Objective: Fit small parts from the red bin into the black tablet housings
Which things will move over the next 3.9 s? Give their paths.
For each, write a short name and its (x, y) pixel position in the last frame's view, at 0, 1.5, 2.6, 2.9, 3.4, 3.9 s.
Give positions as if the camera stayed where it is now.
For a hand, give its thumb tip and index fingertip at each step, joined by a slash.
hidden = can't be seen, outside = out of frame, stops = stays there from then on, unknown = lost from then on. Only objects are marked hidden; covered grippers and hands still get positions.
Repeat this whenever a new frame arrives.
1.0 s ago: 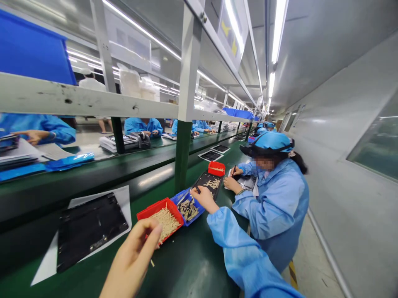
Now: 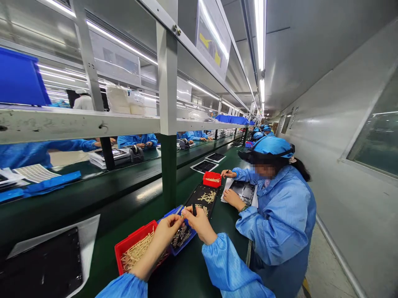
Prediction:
black tweezers: (194, 209) (169, 242) (172, 240) (171, 245) (163, 260) (168, 245)
small beige adhesive strip: (183, 214) (158, 241) (160, 248) (157, 248) (152, 248) (134, 244)
left hand: (186, 217)/(183, 224) (155, 248)/(161, 243) (158, 257)/(157, 267) (157, 254)/(154, 268) (154, 249)/(155, 259) (134, 256)/(139, 254)
right hand: (182, 209)/(184, 216) (158, 243)/(160, 252) (160, 240)/(163, 251) (160, 243)/(160, 245) (156, 252)/(152, 250) (166, 246)/(160, 247)

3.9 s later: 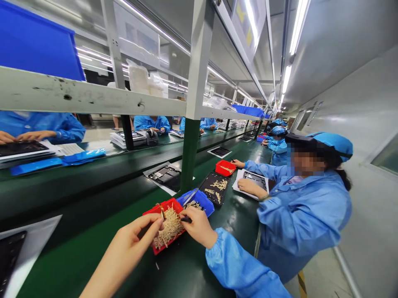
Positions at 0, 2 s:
black tweezers: (185, 219) (184, 252)
small beige adhesive strip: (163, 213) (157, 266)
left hand: (165, 222)/(166, 222) (148, 272)/(158, 272)
right hand: (183, 220)/(179, 220) (166, 260)/(168, 261)

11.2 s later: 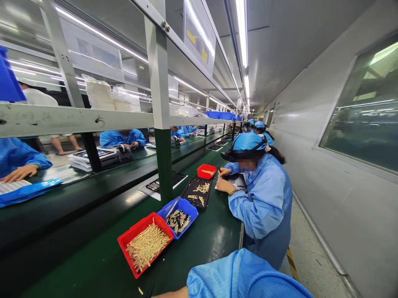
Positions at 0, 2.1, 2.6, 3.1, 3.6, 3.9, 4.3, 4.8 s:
black tweezers: hidden (176, 248) (186, 253) outside outside outside outside outside
black tablet housing with white liner sheet: (164, 182) (139, 191) (131, 270) outside outside stops

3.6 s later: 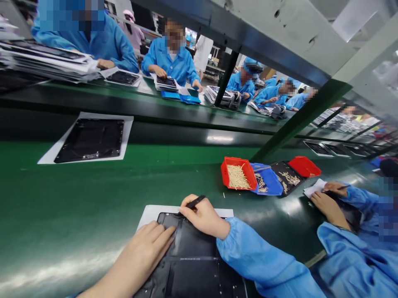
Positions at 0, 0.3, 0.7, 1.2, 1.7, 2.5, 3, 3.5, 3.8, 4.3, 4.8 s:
black tweezers: (193, 203) (191, 206) (190, 207) (190, 211) (189, 212) (202, 207) (202, 206) (201, 204) (201, 204) (200, 209) (198, 217)
left hand: (171, 240)/(176, 231) (171, 236)/(173, 224) (170, 236)/(172, 223) (170, 235)/(173, 218) (170, 233)/(173, 216) (169, 236)/(175, 222) (168, 238)/(177, 225) (168, 237)/(178, 224) (172, 235)/(181, 218) stops
right hand: (179, 209)/(181, 211) (178, 211)/(178, 213) (177, 211)/(177, 214) (178, 211)/(176, 214) (175, 214)/(176, 215) (189, 208)/(188, 212) (187, 208)/(184, 213) (189, 206)/(185, 210) (189, 206)/(186, 210) (188, 208)/(185, 212) (186, 215)/(184, 220)

